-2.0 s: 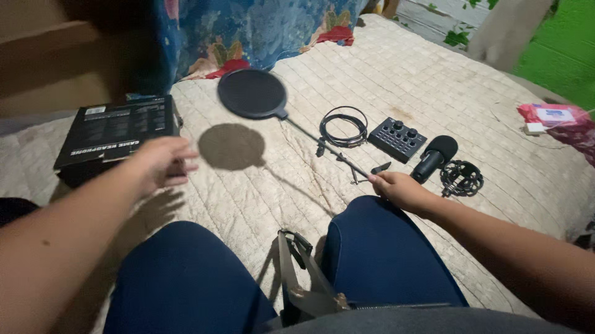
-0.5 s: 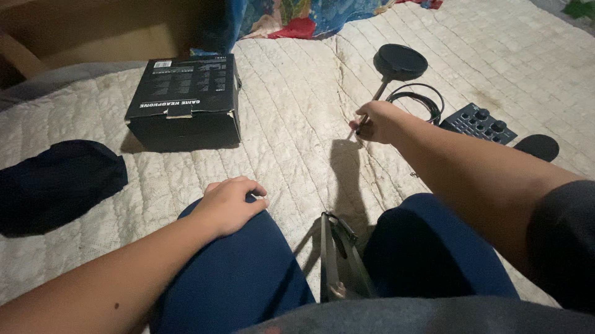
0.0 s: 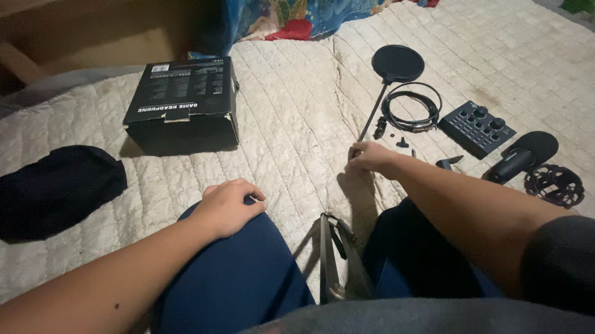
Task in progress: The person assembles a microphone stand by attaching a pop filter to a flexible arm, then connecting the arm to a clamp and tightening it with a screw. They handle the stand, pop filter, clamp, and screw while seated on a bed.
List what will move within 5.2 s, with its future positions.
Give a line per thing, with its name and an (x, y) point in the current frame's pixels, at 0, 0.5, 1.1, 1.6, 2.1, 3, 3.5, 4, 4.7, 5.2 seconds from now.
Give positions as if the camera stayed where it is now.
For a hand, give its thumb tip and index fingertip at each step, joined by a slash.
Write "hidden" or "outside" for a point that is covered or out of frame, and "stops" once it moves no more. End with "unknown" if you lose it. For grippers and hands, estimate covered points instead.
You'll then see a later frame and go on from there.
round black pop filter with gooseneck: (398, 65) (434, 88) stops
black scissor boom arm: (339, 264) (339, 264) (418, 117) (353, 22) (313, 18) (297, 25) (309, 74) (326, 78) (306, 92) (323, 85)
small black threaded mic adapter: hidden hidden hidden hidden outside (545, 17) (536, 74) (533, 128) (445, 167) (448, 193)
left hand: (262, 207)/(259, 201) (314, 290)/(346, 240) (364, 180)/(369, 180) (323, 105)/(325, 114) (296, 98)/(299, 115) (283, 104)/(292, 122) (295, 149)/(302, 162) (300, 149)/(307, 158) (277, 135)/(280, 134) (277, 145)/(276, 127)
right hand: (347, 169)/(353, 147) (382, 195)/(377, 176) (484, 171)/(460, 167) outside/(570, 112) outside/(542, 56) (554, 42)/(508, 59) (553, 88)/(517, 104) (542, 137)/(519, 150) (458, 163)/(437, 173) (456, 191)/(430, 196)

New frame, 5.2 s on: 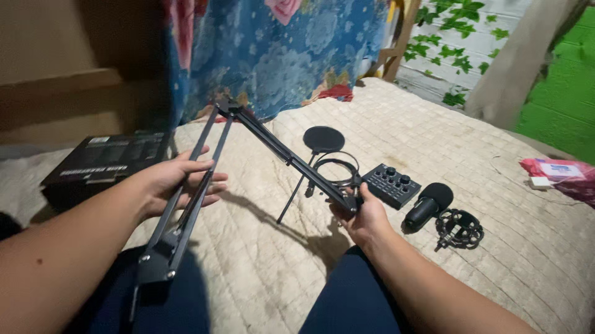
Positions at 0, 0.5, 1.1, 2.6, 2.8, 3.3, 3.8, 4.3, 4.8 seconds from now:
black scissor boom arm: (244, 118) (234, 135) (242, 64) (219, 102) (223, 111) (225, 103) (226, 109) (233, 112) (235, 68)
small black threaded mic adapter: (357, 181) (365, 164) (376, 143) hidden (349, 163) (352, 160) (348, 161) (348, 170) (359, 129)
left hand: (209, 161)/(205, 151) (217, 188)/(204, 177) (230, 164)/(213, 132) (205, 199)/(191, 177) (207, 204)/(197, 184) (207, 202)/(200, 181) (205, 206)/(195, 184) (212, 204)/(204, 183) (195, 136)/(198, 130)
right hand: (364, 185)/(347, 192) (365, 162)/(351, 174) (378, 159)/(366, 157) (349, 174)/(341, 169) (344, 181)/(343, 172) (345, 182)/(346, 171) (343, 184)/(345, 174) (345, 182)/(342, 184) (369, 144)/(357, 146)

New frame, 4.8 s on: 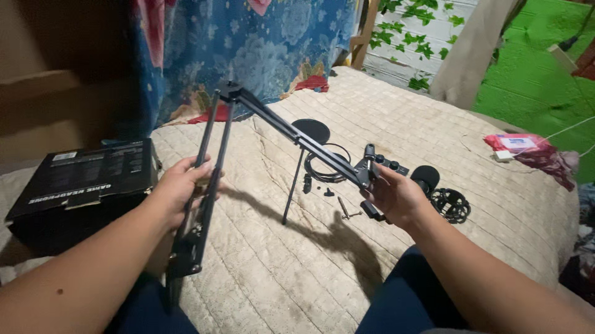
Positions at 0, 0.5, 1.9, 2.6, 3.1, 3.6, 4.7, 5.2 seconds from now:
black scissor boom arm: (244, 98) (236, 101) (265, 117) (272, 216) (280, 237) (279, 230) stops
small black threaded mic adapter: (369, 151) (367, 157) hidden (304, 85) (299, 137) (298, 115) (304, 115) (305, 113)
left hand: (207, 166)/(210, 158) (174, 158)/(188, 161) (258, 165)/(252, 187) (320, 139)/(303, 113) (311, 183)/(293, 145) (307, 177)/(294, 148) stops
right hand: (380, 166)/(368, 168) (375, 142)/(358, 151) outside/(379, 9) (310, 56)/(304, 74) (306, 117)/(296, 123) (322, 158)/(308, 134) (303, 127)/(300, 113) (293, 120)/(306, 114)

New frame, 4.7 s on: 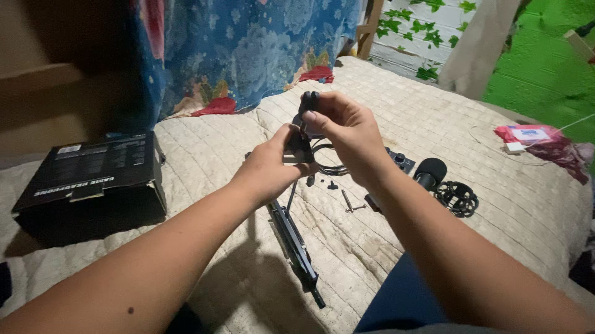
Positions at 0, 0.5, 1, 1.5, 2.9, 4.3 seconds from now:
small black threaded mic adapter: (310, 102) (311, 100) (309, 98) (314, 95) (369, 105) (378, 107)
left hand: (315, 169)/(302, 139) (316, 168)/(302, 138) (314, 166)/(302, 136) (315, 166)/(303, 139) (353, 165)/(343, 135) (359, 163)/(340, 143)
right hand: (308, 115)/(306, 101) (298, 108)/(312, 102) (307, 112)/(308, 96) (305, 102)/(312, 102) (373, 104)/(372, 88) (381, 108)/(381, 97)

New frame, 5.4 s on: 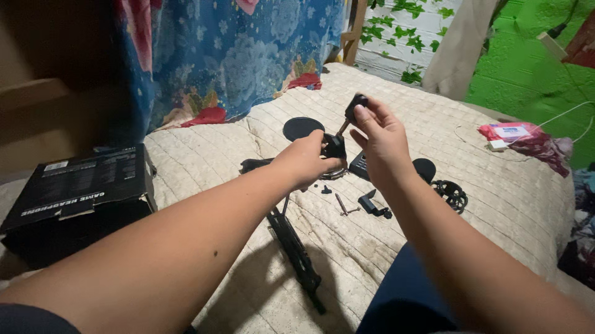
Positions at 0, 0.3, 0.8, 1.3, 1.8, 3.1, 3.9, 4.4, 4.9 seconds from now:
black scissor boom arm: (280, 225) (281, 226) (278, 226) (276, 224) (274, 225) (280, 210) (282, 205) (280, 216) (275, 225)
small black threaded mic adapter: (356, 108) (357, 104) (357, 93) (355, 110) (352, 111) (355, 183) (350, 186) (347, 188) hidden
left hand: (344, 165)/(322, 149) (346, 165)/(325, 150) (339, 167)/(317, 150) (323, 167)/(308, 143) (320, 168)/(306, 141) (302, 173)/(294, 146) (305, 171)/(295, 144) (309, 172)/(303, 151) (309, 172)/(295, 143)
right hand: (361, 111)/(362, 99) (353, 113)/(361, 102) (361, 98)/(372, 82) (365, 111)/(356, 110) (354, 116)/(351, 114) (352, 187)/(360, 189) (350, 192)/(353, 189) (343, 169)/(343, 168) (320, 153)/(306, 155)

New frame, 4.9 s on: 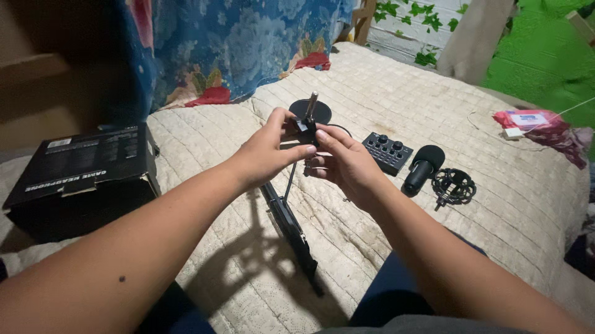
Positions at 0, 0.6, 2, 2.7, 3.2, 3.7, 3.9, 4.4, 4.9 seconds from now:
left hand: (313, 151)/(299, 120) (284, 136)/(284, 121) (292, 123)/(293, 123) (288, 129)/(285, 130) (286, 118)/(280, 114) (281, 119)/(282, 132) (285, 119)/(277, 125) (289, 132)/(276, 115) (291, 132)/(289, 125)
right hand: (324, 131)/(310, 133) (303, 131)/(288, 134) (309, 134)/(294, 117) stops

